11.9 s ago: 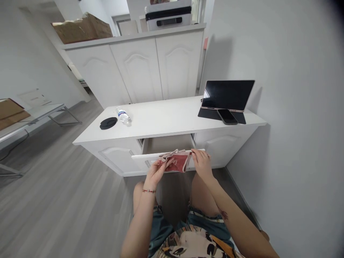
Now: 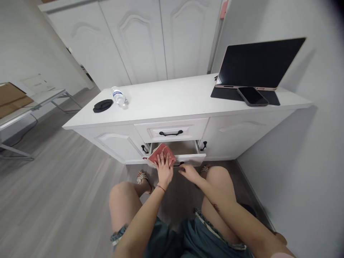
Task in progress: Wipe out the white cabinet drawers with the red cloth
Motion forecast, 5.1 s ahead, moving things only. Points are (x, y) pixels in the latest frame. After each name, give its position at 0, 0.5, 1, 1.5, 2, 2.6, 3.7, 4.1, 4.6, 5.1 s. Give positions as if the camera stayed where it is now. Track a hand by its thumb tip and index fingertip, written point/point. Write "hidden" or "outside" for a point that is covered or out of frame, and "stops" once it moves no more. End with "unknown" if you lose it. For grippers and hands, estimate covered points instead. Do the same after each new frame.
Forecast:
red patterned cloth: (162, 156) (185, 154) (189, 163) (175, 167) (158, 166) (178, 168) (169, 159) (155, 160) (140, 172) (154, 180)
left hand: (171, 164)/(167, 154) (194, 167)/(193, 154) (191, 172)/(197, 165) (171, 174)/(179, 166) (165, 170)/(158, 163) (183, 164)/(182, 166) (159, 160)/(163, 155) (145, 162)/(149, 157) (138, 173)/(138, 166) (155, 183)/(155, 176)
right hand: (179, 170)/(178, 168) (202, 160)/(199, 160) (199, 158)/(197, 152) (196, 157)/(195, 153) (195, 158)/(194, 153) (198, 154)/(195, 153) (200, 152)/(196, 153) (199, 152)/(196, 154) (189, 159)/(186, 158) (174, 167)/(172, 166)

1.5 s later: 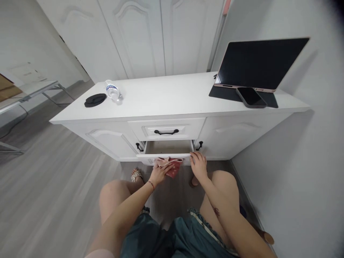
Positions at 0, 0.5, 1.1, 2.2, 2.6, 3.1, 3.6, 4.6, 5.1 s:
red patterned cloth: (169, 166) (153, 165) (172, 167) (163, 158) (149, 159) (133, 171) (147, 179) (153, 174) (157, 172)
white drawer with black handle: (168, 158) (168, 159) (168, 157) (169, 158) (169, 159) (168, 159) (169, 159) (168, 146) (167, 147)
left hand: (165, 173)/(173, 165) (159, 169)/(152, 161) (178, 163)/(177, 165) (153, 159)/(158, 154) (139, 160)/(143, 155) (131, 172)/(131, 164) (148, 182)/(149, 175) (153, 178)/(155, 173) (158, 176)/(159, 171)
right hand: (191, 157)/(190, 153) (190, 158)/(189, 153) (193, 154)/(190, 153) (195, 152)/(191, 153) (195, 153)/(191, 154) (183, 159)/(181, 157) (168, 166)/(167, 165) (168, 150)/(167, 149) (165, 159)/(163, 151)

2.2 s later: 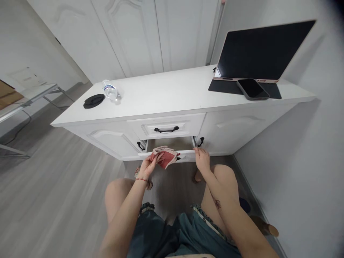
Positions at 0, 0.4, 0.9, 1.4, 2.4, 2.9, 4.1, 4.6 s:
red patterned cloth: (164, 156) (151, 157) (136, 170) (150, 178) (156, 172) (159, 170) (150, 169) (146, 170)
white drawer with black handle: (170, 156) (171, 156) (169, 156) (170, 156) (169, 144) stops
left hand: (154, 157)/(159, 152) (141, 159)/(145, 154) (134, 171)/(133, 164) (151, 180)/(152, 173) (155, 176)/(157, 171) (160, 174)/(161, 169) (147, 166)/(147, 164) (139, 168)/(140, 165)
right hand: (196, 149)/(192, 150) (196, 149)/(192, 151) (185, 156)/(182, 154) (170, 163)/(168, 163) (170, 147)/(168, 147) (167, 157)/(165, 149) (165, 133)/(163, 131) (162, 139)/(163, 137)

